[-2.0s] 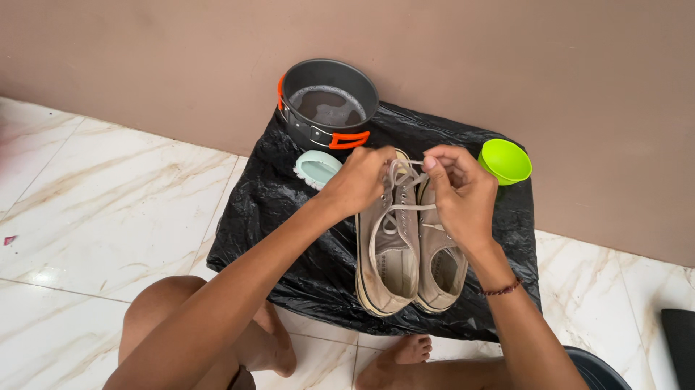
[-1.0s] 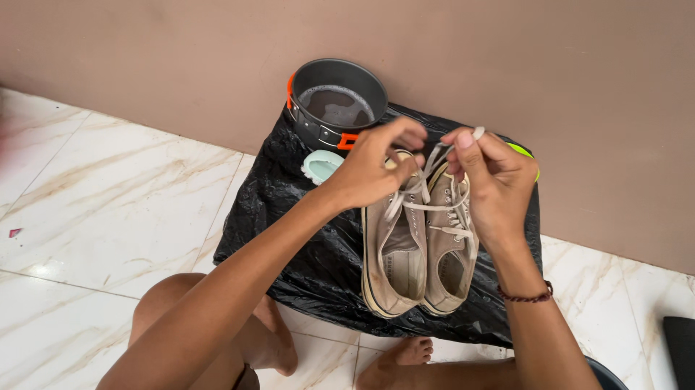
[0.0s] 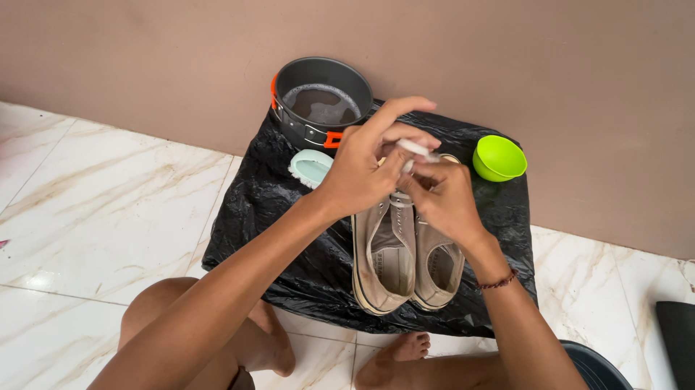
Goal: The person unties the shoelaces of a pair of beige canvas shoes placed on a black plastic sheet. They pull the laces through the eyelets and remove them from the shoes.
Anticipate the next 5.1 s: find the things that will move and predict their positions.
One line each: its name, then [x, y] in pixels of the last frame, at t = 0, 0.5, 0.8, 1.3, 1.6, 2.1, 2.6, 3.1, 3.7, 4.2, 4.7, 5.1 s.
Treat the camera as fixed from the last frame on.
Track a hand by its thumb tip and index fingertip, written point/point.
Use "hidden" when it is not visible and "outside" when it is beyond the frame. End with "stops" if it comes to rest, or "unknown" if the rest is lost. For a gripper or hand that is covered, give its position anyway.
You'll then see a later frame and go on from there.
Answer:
off-white shoelace: [415, 154] [469, 128] [511, 123] [414, 153] [432, 141] [499, 125] [407, 174] [413, 178] [398, 163] [417, 173] [430, 176] [441, 177]
left hand: [417, 139]/[433, 106] [421, 191]/[408, 185] [407, 152]/[422, 162] [422, 119]/[438, 129] [394, 139]/[409, 121] [412, 161]/[428, 168] [390, 157]/[401, 136] [404, 218]/[417, 181] [394, 170]/[389, 165] [408, 175]/[404, 173] [384, 195]/[393, 168] [400, 177]/[408, 186]
right hand: [396, 177]/[400, 190] [465, 123]/[455, 125] [511, 126]/[495, 124] [396, 186]/[394, 180] [428, 142]/[423, 141] [495, 112]/[489, 112] [403, 202]/[402, 175] [411, 180]/[409, 168] [433, 161]/[428, 165] [441, 159]/[409, 167] [428, 170]/[423, 157] [442, 170]/[434, 159]

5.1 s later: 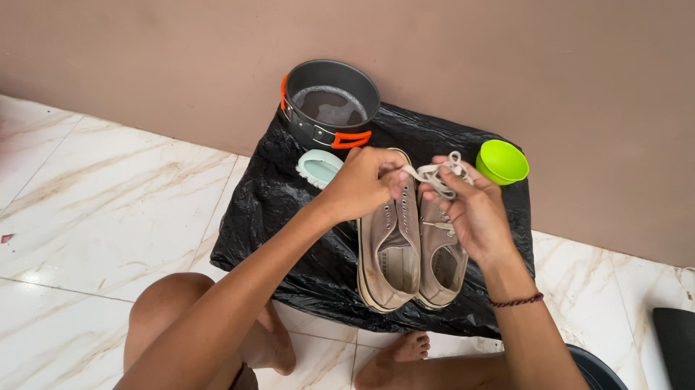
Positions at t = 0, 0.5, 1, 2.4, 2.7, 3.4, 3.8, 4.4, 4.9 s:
off-white shoelace: [443, 177] [420, 184] [441, 164] [405, 127] stops
off-white shoelace: [442, 223] [442, 223] [442, 223] [462, 207] [460, 198] [475, 181] [471, 187] [466, 194] [463, 192]
left hand: [403, 176]/[411, 185] [401, 180]/[429, 176] [377, 172]/[395, 161] [442, 231]/[438, 228] [430, 216]/[430, 220] [394, 128]/[393, 136] [381, 119]/[382, 127] [448, 198]/[438, 223] [437, 205]/[439, 200]
right hand: [444, 170]/[435, 159] [411, 183]/[401, 176] [431, 161]/[430, 158] [451, 227]/[453, 219] [465, 221]/[460, 217] [441, 237]/[440, 215] [440, 232]/[440, 220] [440, 214]/[434, 211] [439, 214]/[437, 215]

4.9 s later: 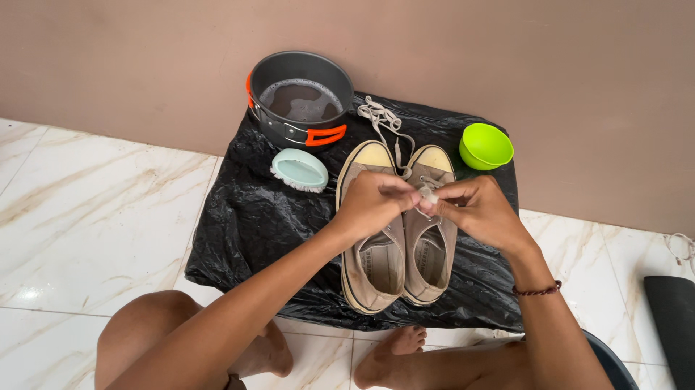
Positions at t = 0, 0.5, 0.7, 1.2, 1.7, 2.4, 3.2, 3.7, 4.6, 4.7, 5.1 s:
off-white shoelace: [428, 197] [419, 192] [427, 195] [455, 206] [444, 215] [440, 206] [439, 218] [441, 218] [439, 214] stops
left hand: [418, 198]/[421, 193] [395, 175]/[396, 180] [366, 153]/[368, 153] [431, 237]/[441, 207] [445, 244]/[439, 220] [412, 228]/[440, 206] [412, 232]/[432, 229] [422, 240]/[426, 235] [424, 227]/[433, 214] [424, 237]/[434, 216] [411, 233]/[420, 211]
right hand: [421, 207]/[419, 208] [429, 198]/[426, 200] [451, 188]/[447, 191] [510, 175]/[499, 131] [467, 205]/[460, 175] [449, 227]/[456, 216] [452, 222]/[433, 217] [447, 220]/[436, 218] [448, 220]/[437, 214] [451, 216]/[443, 207] [444, 221]/[443, 220]

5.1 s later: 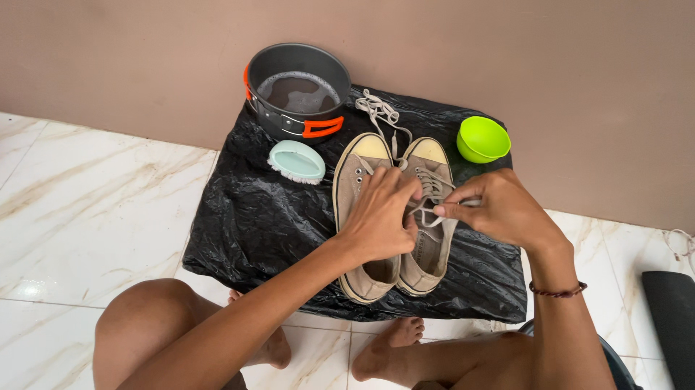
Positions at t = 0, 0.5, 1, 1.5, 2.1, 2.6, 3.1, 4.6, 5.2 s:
off-white shoelace: [431, 203] [447, 191] [448, 202] [442, 200] [438, 200] [434, 200] [430, 197] [423, 196] [420, 201]
left hand: [407, 225]/[416, 203] [404, 226]/[413, 201] [409, 225]/[410, 206] [446, 240]/[440, 236] [410, 226]/[417, 231] [418, 207]/[422, 217] [413, 194]/[412, 203] [410, 222]/[411, 201] [408, 220]/[399, 208]
right hand: [440, 212]/[439, 211] [525, 139]/[523, 148] [519, 147]/[517, 156] [447, 200]/[448, 157] [449, 215]/[458, 211] [451, 213]/[458, 209] [454, 214]/[458, 211] [433, 205]/[431, 202] [427, 218]/[421, 208]

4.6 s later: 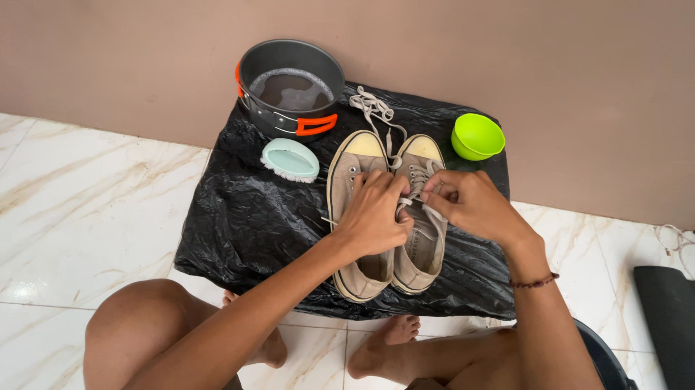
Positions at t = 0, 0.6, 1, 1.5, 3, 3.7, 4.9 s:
off-white shoelace: [417, 193] [414, 198] [415, 197] [423, 187] [411, 190] [440, 181] [427, 178]
left hand: [404, 219]/[405, 198] [402, 217]/[393, 206] [402, 217]/[395, 206] [400, 223]/[400, 207] [399, 225]/[405, 206] [399, 240]/[411, 208] [401, 236]/[407, 208]
right hand: [427, 202]/[425, 199] [421, 215]/[415, 205] [417, 208]/[421, 200] [444, 178]/[442, 166] [409, 192]/[400, 200] [486, 128]/[474, 132] [435, 180]/[437, 174]

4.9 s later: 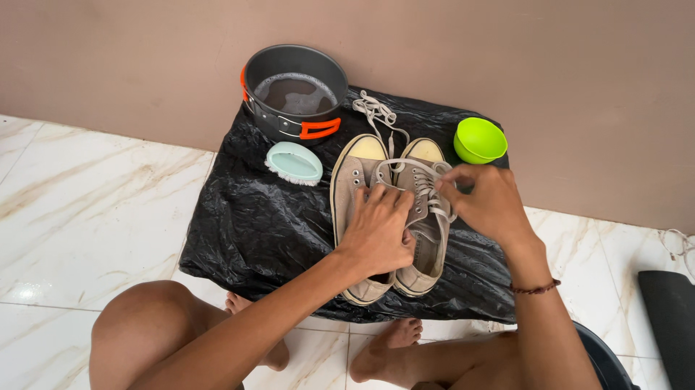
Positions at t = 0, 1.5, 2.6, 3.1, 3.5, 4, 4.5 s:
off-white shoelace: [429, 182] [433, 182] [440, 178] [443, 184] [436, 183] [423, 189] [425, 200]
right hand: [437, 184]/[439, 178] [468, 164]/[467, 124] [484, 145]/[449, 154] [555, 151]/[575, 124] [469, 186]/[448, 156] [434, 193]/[426, 183] [426, 220]/[423, 208]

